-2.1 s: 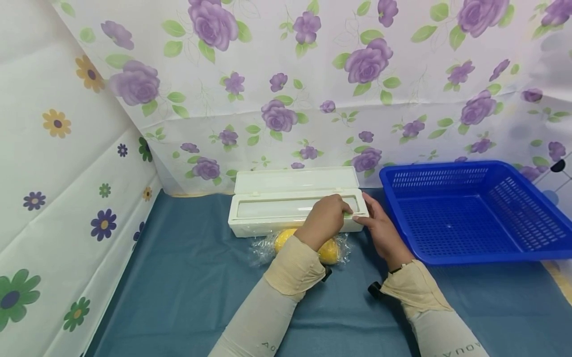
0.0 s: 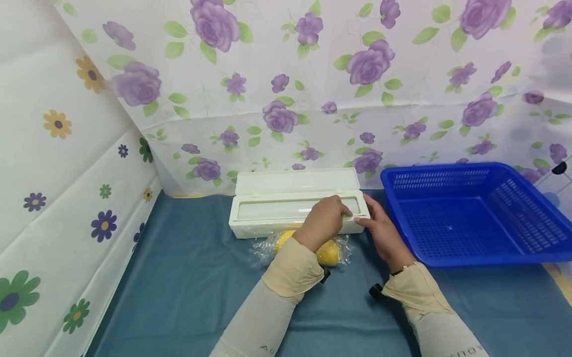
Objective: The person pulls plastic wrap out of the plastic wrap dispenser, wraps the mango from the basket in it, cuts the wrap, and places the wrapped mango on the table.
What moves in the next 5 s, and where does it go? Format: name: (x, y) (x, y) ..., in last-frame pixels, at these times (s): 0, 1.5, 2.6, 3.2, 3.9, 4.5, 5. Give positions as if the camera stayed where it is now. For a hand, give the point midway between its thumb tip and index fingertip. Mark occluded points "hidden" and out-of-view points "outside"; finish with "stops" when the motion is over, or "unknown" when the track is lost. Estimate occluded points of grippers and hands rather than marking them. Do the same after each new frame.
small green slide cutter: (345, 214) (342, 215) (339, 215) (336, 215) (333, 216) stops
left hand: (340, 214) (337, 214) (334, 214) (332, 214) (329, 214) stops

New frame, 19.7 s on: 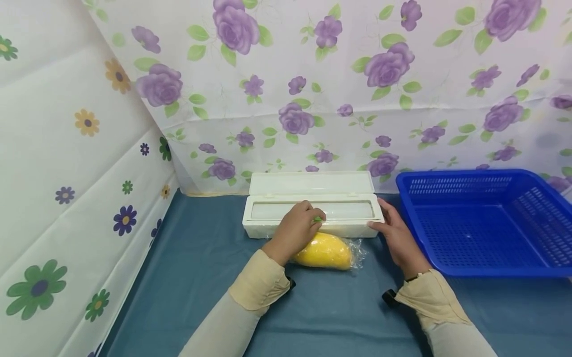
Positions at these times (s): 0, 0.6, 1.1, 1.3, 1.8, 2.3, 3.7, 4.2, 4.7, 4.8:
small green slide cutter: (317, 219) (316, 218) (315, 218) (315, 218) (314, 218) (312, 218) (310, 219) (308, 218) stops
left hand: (320, 221) (318, 221) (318, 221) (318, 221) (317, 221) (316, 222) (314, 222) (313, 223) (309, 222) (308, 222)

